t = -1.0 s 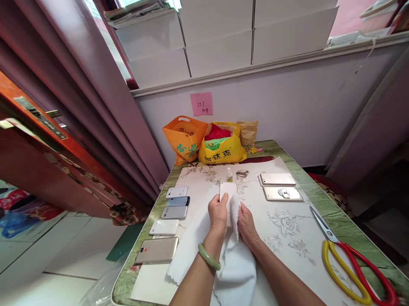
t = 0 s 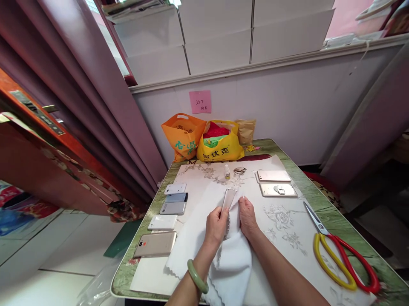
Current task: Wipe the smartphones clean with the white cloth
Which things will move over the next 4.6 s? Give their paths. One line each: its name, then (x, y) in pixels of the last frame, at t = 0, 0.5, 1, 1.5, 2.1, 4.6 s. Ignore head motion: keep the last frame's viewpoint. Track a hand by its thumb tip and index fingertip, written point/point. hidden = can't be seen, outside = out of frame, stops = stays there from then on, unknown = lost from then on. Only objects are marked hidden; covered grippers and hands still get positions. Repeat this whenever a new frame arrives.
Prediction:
pale gold smartphone with white front: (227, 207) (217, 191) (219, 196) (220, 206) (214, 212) (210, 225)
white cloth: (230, 255) (228, 252) (230, 251) (227, 252) (229, 249) (217, 257)
left hand: (229, 209)/(223, 220) (212, 188)/(213, 195) (216, 201)/(215, 194) (219, 213)/(222, 212) (205, 197)/(222, 200) (207, 204)/(217, 200)
right hand: (239, 196)/(235, 198) (228, 203)/(222, 205) (239, 195)/(231, 194) (238, 196)/(232, 196) (239, 198)/(232, 197) (204, 214)/(205, 195)

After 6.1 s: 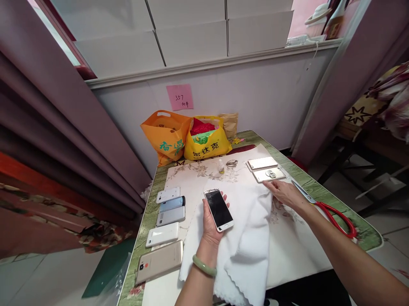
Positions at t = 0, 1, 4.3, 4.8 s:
white cloth: (242, 241) (253, 251) (231, 260) (233, 257)
right hand: (267, 184)/(271, 188) (277, 206)/(280, 209) (207, 222)/(205, 201) (219, 194)/(217, 189)

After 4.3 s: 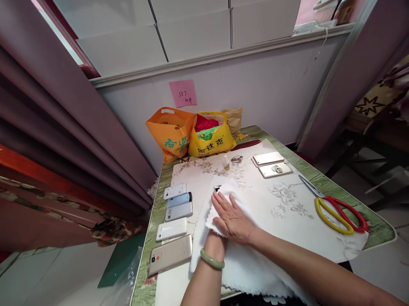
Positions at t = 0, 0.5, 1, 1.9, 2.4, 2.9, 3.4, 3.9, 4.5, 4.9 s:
pale gold smartphone with white front: hidden (227, 206) (238, 207) (227, 208) (231, 203) (238, 202) (245, 201) (237, 189) (230, 198) (233, 218)
white cloth: (240, 253) (241, 250) (245, 248) (250, 252) (243, 241) (240, 236) (247, 230) (244, 229) (243, 229) (242, 237)
right hand: (215, 217)/(213, 196) (226, 189)/(224, 184) (238, 179)/(236, 188) (236, 196)/(235, 205) (237, 194)/(231, 197) (236, 196)/(230, 199) (252, 177)/(247, 185) (242, 191)/(236, 196) (246, 187)/(242, 190) (241, 196)/(236, 198)

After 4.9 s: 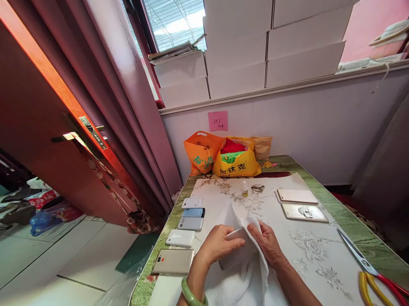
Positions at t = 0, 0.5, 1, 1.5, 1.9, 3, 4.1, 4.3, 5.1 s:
pale gold smartphone with white front: (235, 249) (243, 255) (247, 235) (235, 210) (238, 214) (243, 232) (250, 227) (243, 226) (233, 228)
white cloth: (243, 276) (245, 285) (245, 283) (247, 281) (244, 275) (247, 284) (256, 288) (258, 289) outside
left hand: (241, 243)/(237, 248) (245, 240)/(241, 250) (245, 225)/(243, 237) (228, 211)/(233, 219) (239, 218)/(239, 214) (242, 224)/(240, 233) (228, 224)/(239, 221) (257, 237)/(250, 229) (232, 224)/(232, 228)
right hand: (249, 229)/(245, 230) (253, 224)/(250, 228) (257, 222)/(248, 228) (248, 228)/(243, 234) (256, 221)/(251, 223) (248, 225)/(243, 232) unknown

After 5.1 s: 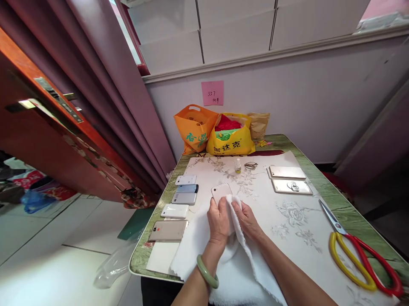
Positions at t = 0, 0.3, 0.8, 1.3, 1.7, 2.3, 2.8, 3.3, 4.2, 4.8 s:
pale gold smartphone with white front: (223, 200) (236, 222) (223, 196) (237, 219) (223, 195) (221, 193) (234, 199) (231, 215) (238, 211) (237, 194)
white cloth: (235, 262) (240, 262) (235, 260) (241, 264) (235, 259) (234, 257) (240, 255) (237, 257) stops
left hand: (223, 196)/(223, 199) (239, 206)/(236, 210) (218, 188)/(221, 198) (239, 202)/(235, 213) (219, 186)/(221, 196) (217, 185)/(219, 195) (227, 199)/(233, 209) (235, 205)/(229, 214) (238, 203)/(231, 211) (233, 195)/(228, 204)
right hand: (232, 204)/(230, 209) (244, 193)/(238, 199) (230, 204)/(227, 208) (243, 192)/(239, 197) (231, 204)/(226, 209) (232, 202)/(227, 206) (251, 189)/(247, 192) (243, 193)/(238, 195) (247, 191)/(240, 197) (238, 197)/(234, 201)

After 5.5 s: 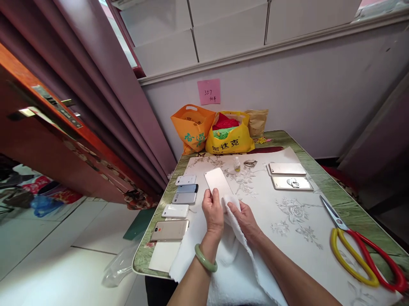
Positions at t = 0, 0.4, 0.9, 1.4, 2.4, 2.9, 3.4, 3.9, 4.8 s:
pale gold smartphone with white front: (219, 188) (232, 201) (229, 213) (223, 190) (236, 210) (221, 187) (226, 216) (229, 194) (224, 190)
left hand: (216, 190)/(217, 196) (228, 204)/(233, 212) (235, 205)/(231, 211) (223, 188)/(223, 195) (233, 196)/(231, 209) (214, 189)/(220, 190) (229, 206)/(226, 215) (223, 193)/(223, 202) (218, 191)/(219, 200)
right hand: (229, 203)/(226, 204) (252, 187)/(247, 190) (243, 192)/(240, 198) (226, 207)/(225, 210) (243, 191)/(239, 195) (238, 195)/(235, 196) (238, 194)/(237, 195) (229, 202)/(229, 199) (227, 205)/(226, 206)

